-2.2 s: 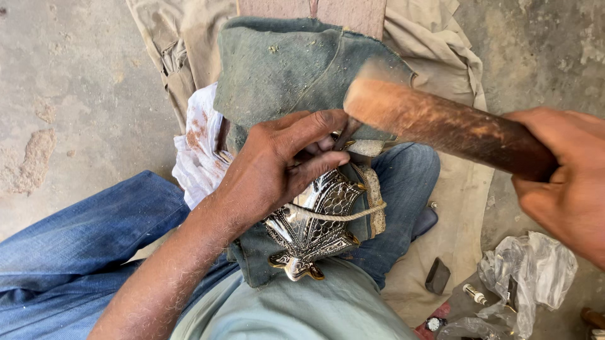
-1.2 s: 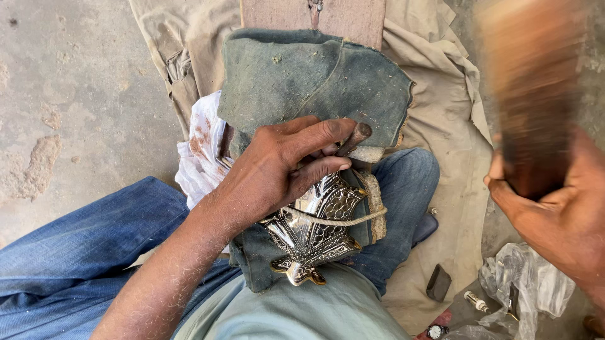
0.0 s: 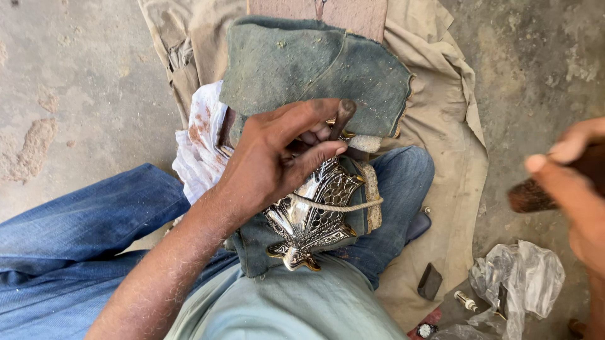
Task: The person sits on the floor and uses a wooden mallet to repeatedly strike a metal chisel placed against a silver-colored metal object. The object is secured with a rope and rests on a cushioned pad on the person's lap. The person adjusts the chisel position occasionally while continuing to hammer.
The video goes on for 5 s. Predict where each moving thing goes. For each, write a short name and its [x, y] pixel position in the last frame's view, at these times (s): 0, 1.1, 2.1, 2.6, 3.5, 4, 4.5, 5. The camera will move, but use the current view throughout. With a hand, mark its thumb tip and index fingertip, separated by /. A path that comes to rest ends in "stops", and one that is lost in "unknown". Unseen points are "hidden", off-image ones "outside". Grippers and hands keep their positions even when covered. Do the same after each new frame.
wooden mallet: [567, 184] [520, 68] [557, 139] [488, 172] [484, 178] [494, 173] [529, 179] [542, 117]
metal chisel: [341, 120] [326, 114] [365, 138] [364, 141] [356, 146] [358, 147] [352, 133] [313, 117]
left hand: [342, 153]/[345, 109] [335, 144]/[332, 100] [351, 163]/[373, 122] [352, 164]/[378, 125] [345, 169]/[372, 133] [346, 166]/[372, 134] [344, 153]/[358, 120] [331, 140]/[309, 118]
right hand: [535, 168]/[549, 167] [522, 151]/[553, 93] [507, 230]/[541, 204] [510, 244]/[534, 222] [501, 246]/[527, 225] [488, 234]/[531, 217] [456, 245]/[484, 214] [454, 204]/[478, 178]

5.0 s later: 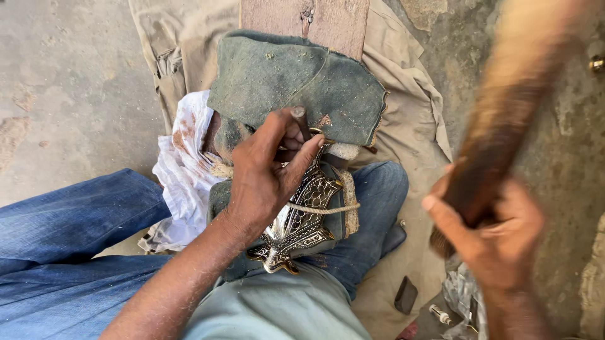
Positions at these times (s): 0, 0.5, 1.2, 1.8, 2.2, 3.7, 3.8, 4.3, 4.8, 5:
wooden mallet: [499, 123] [433, 83] [413, 88] [404, 102] [405, 112] [509, 203] [485, 216] [412, 157] [410, 148] [395, 159]
metal chisel: [302, 124] [316, 122] [325, 120] [327, 120] [330, 123] [335, 125] [329, 127] [330, 134] [332, 131] [335, 131]
left hand: [319, 144]/[299, 125] [326, 141]/[316, 110] [328, 143]/[323, 117] [331, 144]/[330, 109] [333, 147]/[332, 115] [334, 148]/[336, 117] [333, 146]/[331, 118] [330, 145]/[335, 119] [332, 147]/[338, 119] [334, 149]/[341, 121]
right hand: [431, 203]/[451, 178] [495, 146]/[501, 108] [479, 148]/[474, 116] [471, 145]/[478, 112] [468, 162]/[470, 119] [426, 208]/[452, 193] [387, 217]/[416, 197] [445, 205]/[474, 173] [447, 201]/[472, 190] [438, 202]/[466, 185]

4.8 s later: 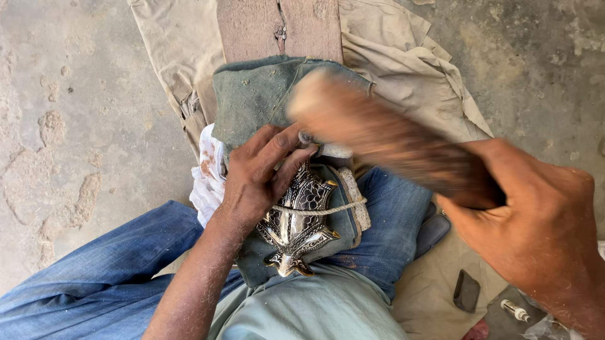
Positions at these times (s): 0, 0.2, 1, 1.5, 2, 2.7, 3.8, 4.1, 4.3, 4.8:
wooden mallet: [395, 140] [380, 154] [411, 124] [395, 157] [405, 151] [501, 91] [433, 56] [298, 57] [252, 91] [237, 102]
metal chisel: [305, 139] [307, 138] [316, 133] [313, 143] [319, 139] [317, 136] [299, 130] [295, 131] [290, 131] [293, 136]
left hand: [310, 154]/[307, 127] [311, 155]/[309, 128] [313, 157]/[314, 131] [312, 156]/[314, 129] [313, 157]/[316, 127] [312, 156]/[315, 122] [305, 155]/[297, 121] [305, 155]/[292, 125] stops
right hand: [448, 191]/[477, 174] [439, 193]/[466, 170] [440, 195]/[464, 178] [440, 194]/[460, 165] [441, 199]/[471, 178] [468, 188]/[479, 163] [439, 116]/[452, 85] [386, 106]/[385, 72] [420, 119]/[401, 79] [391, 108]/[380, 77]

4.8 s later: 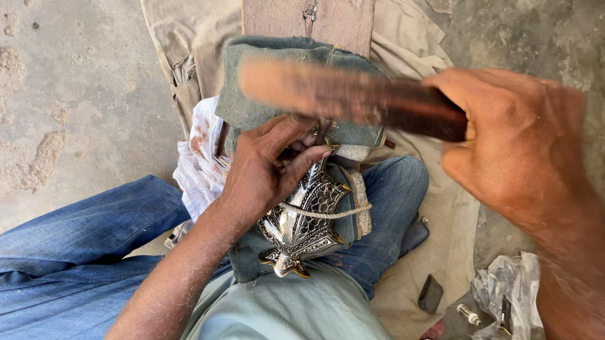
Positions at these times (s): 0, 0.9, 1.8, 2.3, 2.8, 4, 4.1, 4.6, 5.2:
wooden mallet: [352, 97] [543, 150] [380, 252] [352, 302] [352, 302] [419, 260] [414, 267] [398, 251] [383, 236]
metal chisel: [321, 131] [336, 148] hidden hidden hidden [389, 174] [387, 177] [387, 182] [369, 178]
engraved silver metal vase: [305, 212] [305, 212] [300, 206] [317, 203] [321, 213] [311, 213] stops
left hand: [327, 154]/[323, 116] [327, 170]/[342, 130] [262, 286]/[271, 260] [301, 273]/[317, 254] [302, 283]/[316, 267] [360, 162]/[402, 161] [357, 166]/[400, 163] [366, 165]/[398, 163] [352, 170]/[389, 167]
right hand: [434, 119]/[433, 86] [485, 168]/[508, 137] [377, 265]/[391, 236] [379, 170]/[378, 139] [377, 176]/[376, 155] [404, 263]/[429, 250] [411, 262]/[439, 253] [406, 259]/[423, 252] [390, 254]/[402, 250]

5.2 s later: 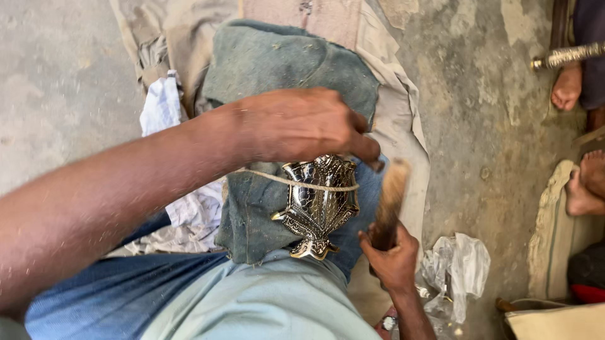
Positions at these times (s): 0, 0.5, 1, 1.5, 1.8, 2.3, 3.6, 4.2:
wooden mallet: [389, 210] [482, 197] [491, 145] [476, 125] [446, 145] [481, 139] [532, 200] [529, 213]
metal chisel: [372, 161] [351, 125] [359, 130] [361, 131] [357, 131] [363, 136] [363, 146] [362, 149]
left hand: [358, 153]/[389, 152] [342, 144]/[353, 115] [346, 147]/[361, 116] [344, 148]/[362, 115] [342, 148]/[364, 116] [347, 151]/[375, 123] [345, 161]/[367, 139] [345, 162]/[372, 143]
right hand: [359, 241]/[370, 237] [406, 232]/[430, 211] [456, 195]/[472, 179] [457, 189]/[471, 169] [460, 202]/[470, 182] [453, 193]/[466, 177] [452, 199]/[466, 196] [459, 205]/[485, 201]

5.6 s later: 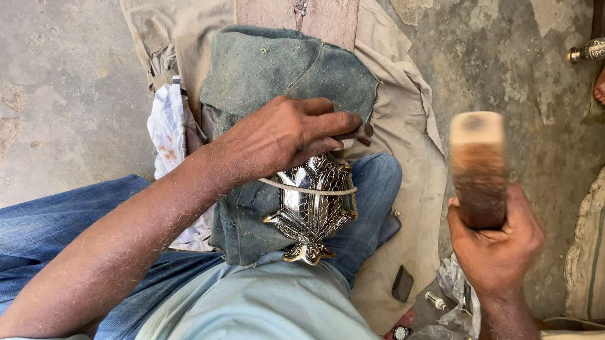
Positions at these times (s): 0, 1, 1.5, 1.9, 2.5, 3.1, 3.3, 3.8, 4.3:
wooden mallet: [478, 172] [530, 174] [534, 204] [447, 183] [529, 208] [524, 234] [445, 187] [407, 195] [414, 141]
metal chisel: [354, 133] [357, 139] [359, 145] [361, 149] [360, 148] [359, 153] [358, 151] [342, 111] [287, 131]
left hand: [341, 150]/[355, 123] [336, 154]/[360, 128] [337, 159]/[363, 136] [338, 152]/[371, 137] [337, 152]/[368, 140] [338, 147]/[373, 145] [340, 145]/[372, 144] [330, 132]/[343, 98] [310, 139]/[294, 121]
right hand: [454, 200]/[477, 194] [447, 195]/[460, 187] [451, 197]/[468, 194] [438, 210]/[453, 199] [447, 204]/[462, 201] [445, 202]/[468, 205] [423, 209]/[444, 196] [373, 216]/[383, 204] [460, 187]/[477, 159]

